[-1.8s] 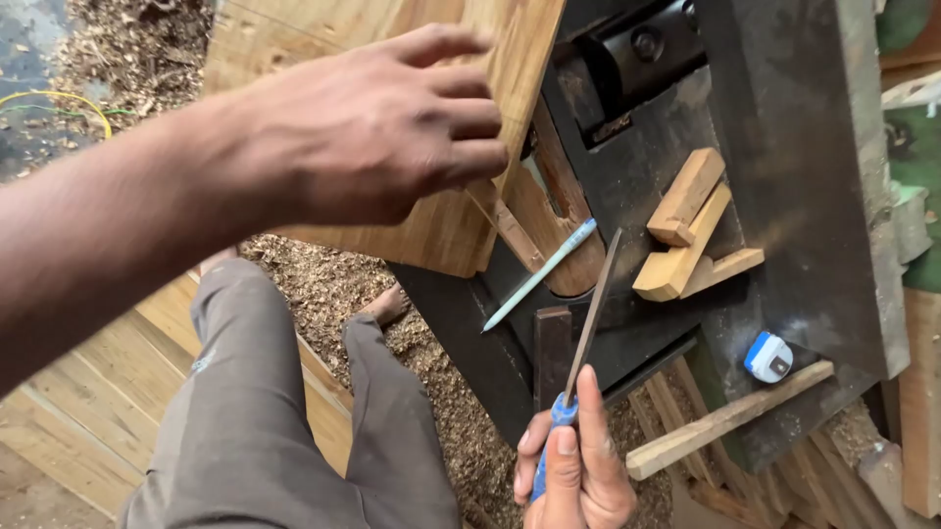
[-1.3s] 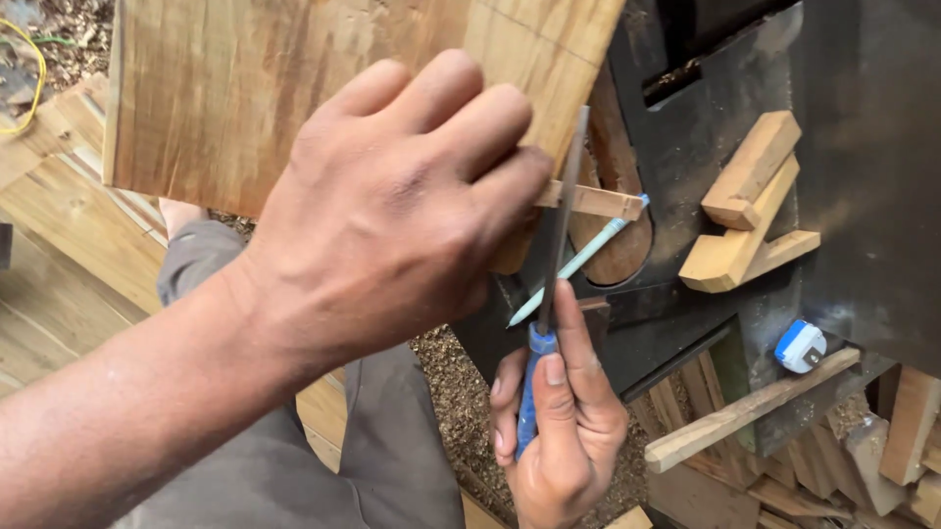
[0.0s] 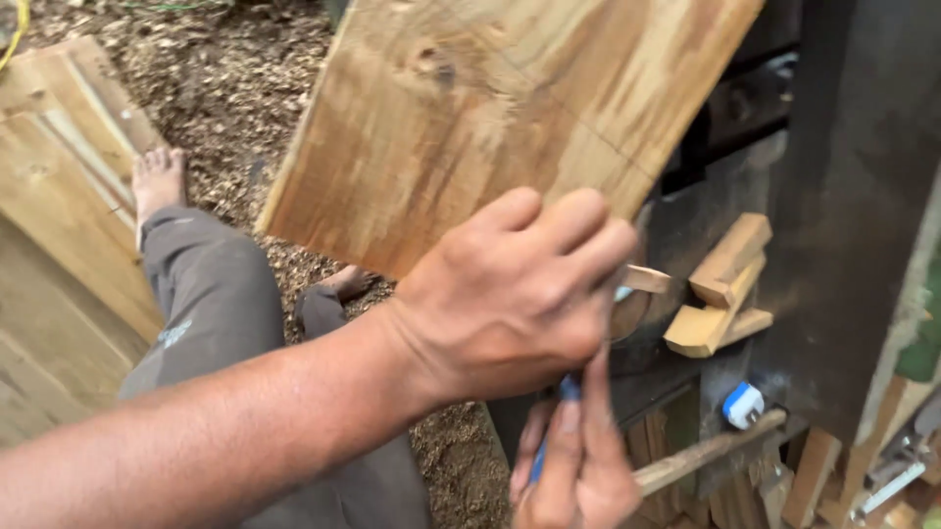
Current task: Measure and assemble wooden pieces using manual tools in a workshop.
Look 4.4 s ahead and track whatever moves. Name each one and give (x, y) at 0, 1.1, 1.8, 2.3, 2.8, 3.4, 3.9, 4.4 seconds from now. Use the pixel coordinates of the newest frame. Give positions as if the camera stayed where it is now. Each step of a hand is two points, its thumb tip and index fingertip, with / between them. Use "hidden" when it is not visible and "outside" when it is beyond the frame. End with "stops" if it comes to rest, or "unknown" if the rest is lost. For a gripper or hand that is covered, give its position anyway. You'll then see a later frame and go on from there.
blue-handled metal file: (568, 389) (733, 495) (678, 442) (646, 405) stops
small thin wooden stick: (625, 276) (701, 458) outside (551, 438) (648, 470) (692, 359) (600, 293) (629, 335)
wide wooden plank with dark grain: (515, 88) (515, 88) (515, 88) (515, 88) (515, 88) (515, 88) outside outside
left hand: (602, 282)/(562, 281) (668, 510)/(677, 441) outside (513, 522)/(523, 452) outside outside outside (310, 30)/(337, 34)
right hand: (576, 389)/(594, 328) outside outside/(712, 485) (690, 498)/(680, 430) (715, 492)/(675, 445) (692, 360)/(649, 368) (531, 287)/(593, 285) (544, 333)/(594, 324)

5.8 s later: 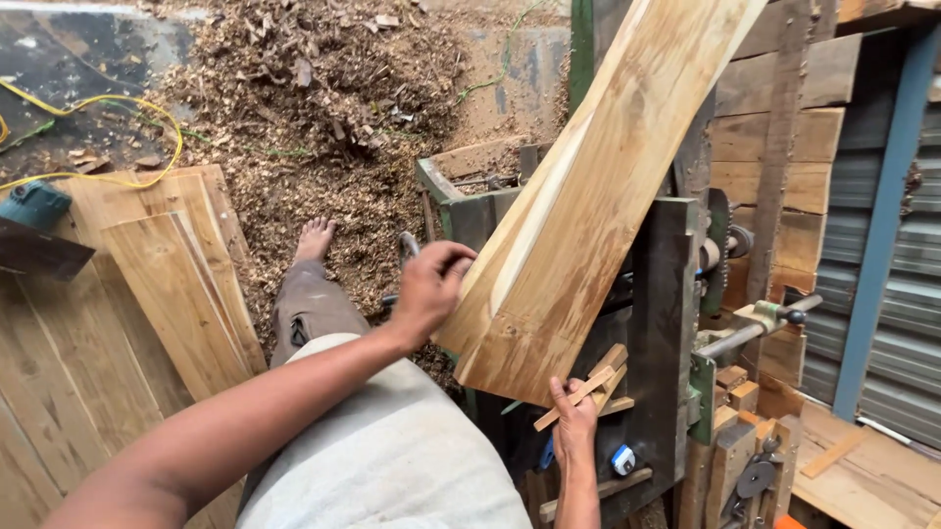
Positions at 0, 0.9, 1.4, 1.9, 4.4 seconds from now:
small thin wooden stick: (575, 398) (599, 421) (591, 405) (584, 392) hidden
wide wooden plank with dark grain: (610, 176) (615, 177) (612, 186) (621, 180) (652, 150)
left hand: (461, 259)/(466, 256) (544, 324)/(555, 302) (515, 337)/(530, 325) (540, 303)/(556, 291) (687, 223)/(691, 219)
right hand: (557, 382)/(569, 388) (572, 400)/(585, 401) unknown

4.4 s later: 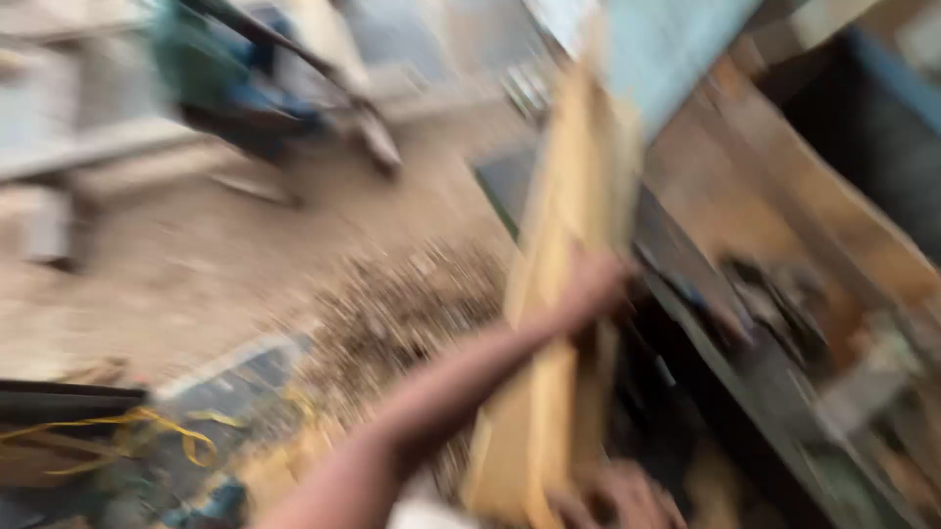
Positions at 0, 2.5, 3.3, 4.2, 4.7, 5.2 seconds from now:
small thin wooden stick: hidden (603, 503) (605, 481) outside hidden hidden
wide wooden plank with dark grain: (573, 264) (581, 325) hidden (604, 386) (579, 335) (581, 293)
left hand: (637, 309)/(638, 304) (610, 270)/(615, 270) unknown
right hand: (557, 488)/(582, 468) (546, 505)/(576, 499) (547, 481)/(578, 473) outside unknown

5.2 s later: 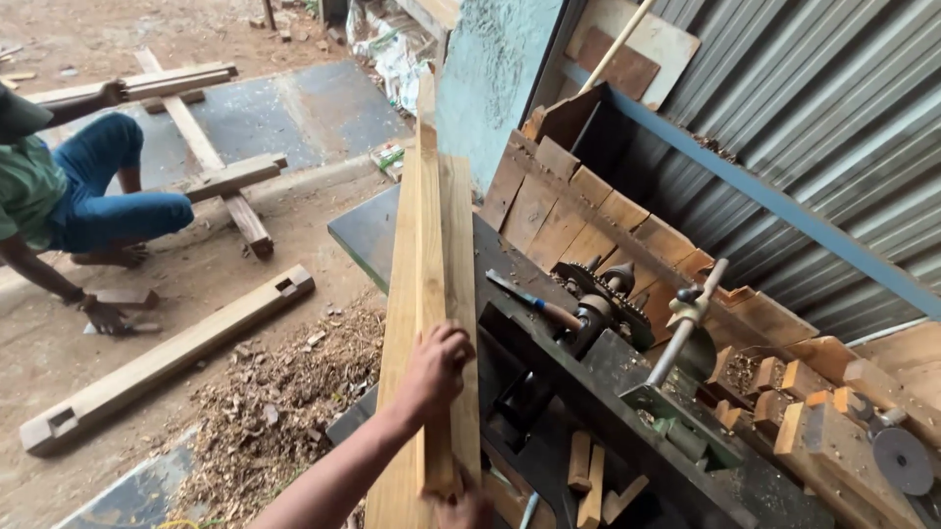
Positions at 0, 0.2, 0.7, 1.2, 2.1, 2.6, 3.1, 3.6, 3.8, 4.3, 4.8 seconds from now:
small thin wooden stick: hidden hidden (485, 516) (435, 473) (444, 476) stops
wide wooden plank with dark grain: (431, 287) (428, 266) (423, 326) stops
left hand: (464, 355)/(469, 356) (457, 317)/(463, 320) (415, 341)/(419, 330) outside/(317, 514) (362, 515)/(372, 506) (391, 482)/(396, 470) (393, 495)/(399, 484) (397, 517)/(396, 506) (390, 513)/(395, 490) (386, 516)/(386, 469) outside/(381, 522)

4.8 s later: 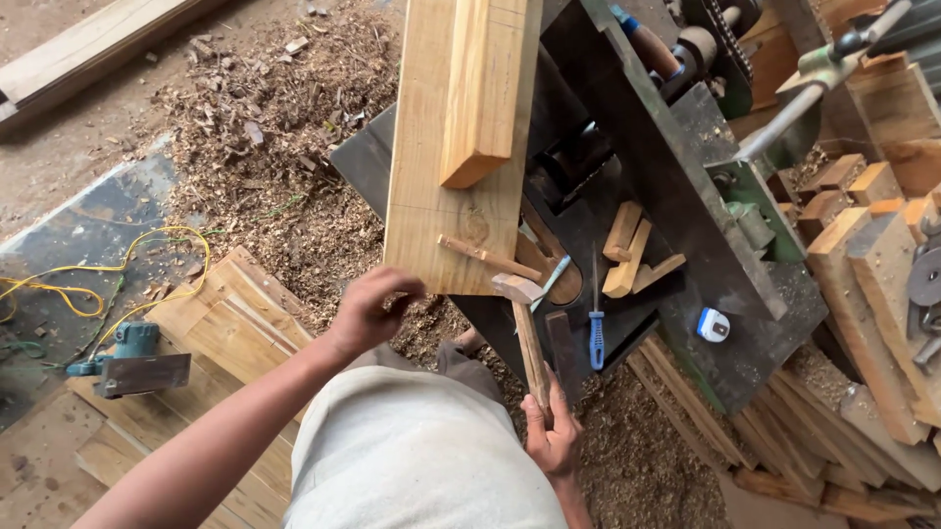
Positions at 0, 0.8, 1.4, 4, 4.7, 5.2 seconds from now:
wooden-handled hammer: (528, 341) (540, 351) (545, 340) (540, 312) (492, 284) (495, 285)
left hand: (416, 298)/(424, 293) (417, 258)/(419, 242) (455, 234)/(463, 229) (445, 225)/(434, 232) (452, 229)/(447, 216) (453, 233)/(448, 226)
right hand: (530, 401)/(547, 367) (534, 406)/(550, 374) (533, 397)/(540, 377) (532, 374)/(551, 345) (507, 349)/(513, 319) (507, 351)/(513, 319)

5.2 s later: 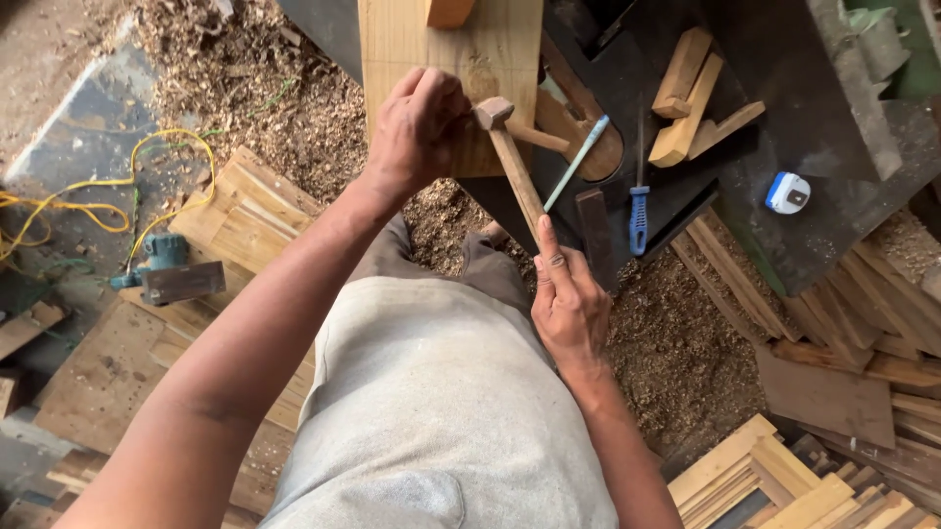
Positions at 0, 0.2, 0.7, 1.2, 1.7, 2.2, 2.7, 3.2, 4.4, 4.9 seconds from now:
small thin wooden stick: (529, 135) (534, 137) (524, 141) (506, 143) (511, 143) (501, 146) (504, 150) (505, 150) (454, 145) (527, 259)
wooden-handled hammer: (519, 179) (530, 177) (518, 181) (530, 193) (529, 203) (536, 201) (520, 208) (556, 213) (679, 287) (777, 254)
left hand: (462, 112)/(454, 101) (465, 119)/(454, 96) (462, 119)/(453, 98) (453, 129)/(448, 111) (451, 147)/(449, 133) (447, 150)/(450, 131) (447, 153)/(448, 133) (449, 149)/(448, 132) (444, 178)/(440, 164) (513, 297)/(517, 243)
right hand: (537, 259)/(544, 221) (542, 261)/(556, 228) (535, 265)/(542, 225) (538, 275)/(552, 236) (542, 282)/(554, 247) (536, 279)/(552, 241) (538, 290)/(554, 258) (547, 286)/(566, 250) (677, 273)/(703, 269) (766, 236)/(786, 234)

